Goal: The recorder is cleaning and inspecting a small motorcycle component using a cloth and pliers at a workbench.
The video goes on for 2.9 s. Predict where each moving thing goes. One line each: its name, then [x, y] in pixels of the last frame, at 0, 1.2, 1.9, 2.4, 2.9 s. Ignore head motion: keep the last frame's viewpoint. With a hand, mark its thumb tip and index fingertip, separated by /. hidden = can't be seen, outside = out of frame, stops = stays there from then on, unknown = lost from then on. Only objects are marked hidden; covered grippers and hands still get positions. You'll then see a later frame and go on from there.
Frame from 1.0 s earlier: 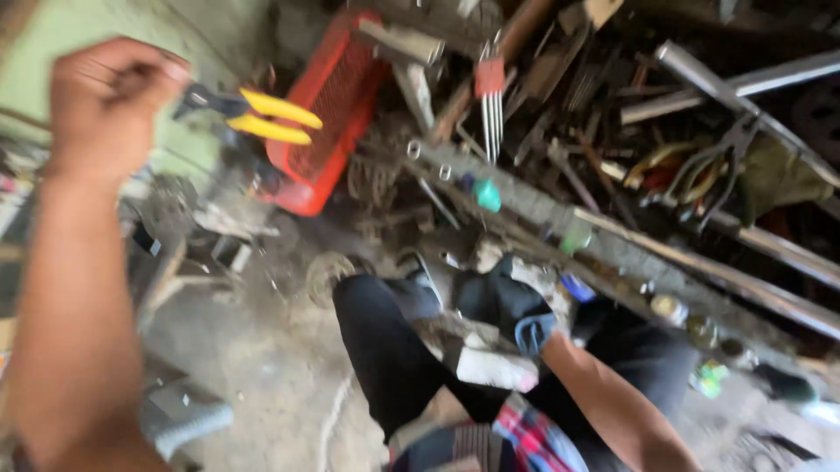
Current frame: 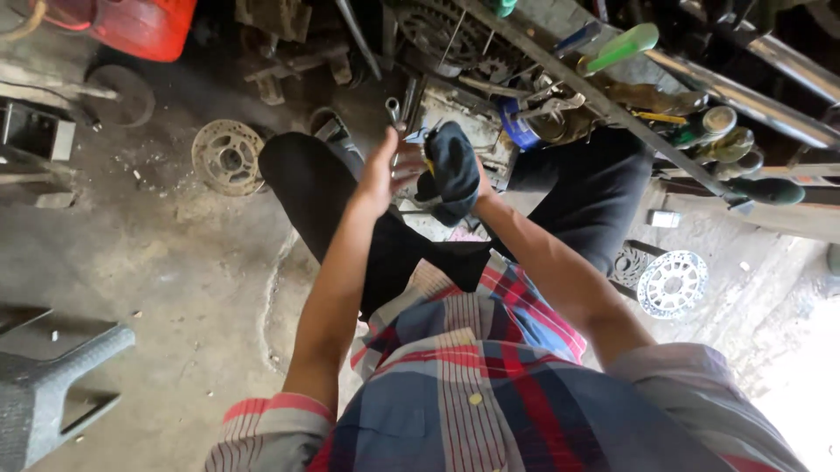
yellow-handled pliers: [425, 155] [439, 138] [439, 140] [447, 137] hidden
dark blue cloth: [451, 170] [468, 161] [463, 160] [463, 179] [457, 154]
left hand: [391, 130]/[415, 143] [435, 157]/[437, 148] [439, 160]/[438, 147] [430, 149]/[433, 151] [420, 149]/[423, 149]
right hand: [438, 155]/[433, 145] [446, 173]/[445, 156] [465, 150]/[460, 147] [466, 146]/[447, 147] [438, 160]/[443, 152]

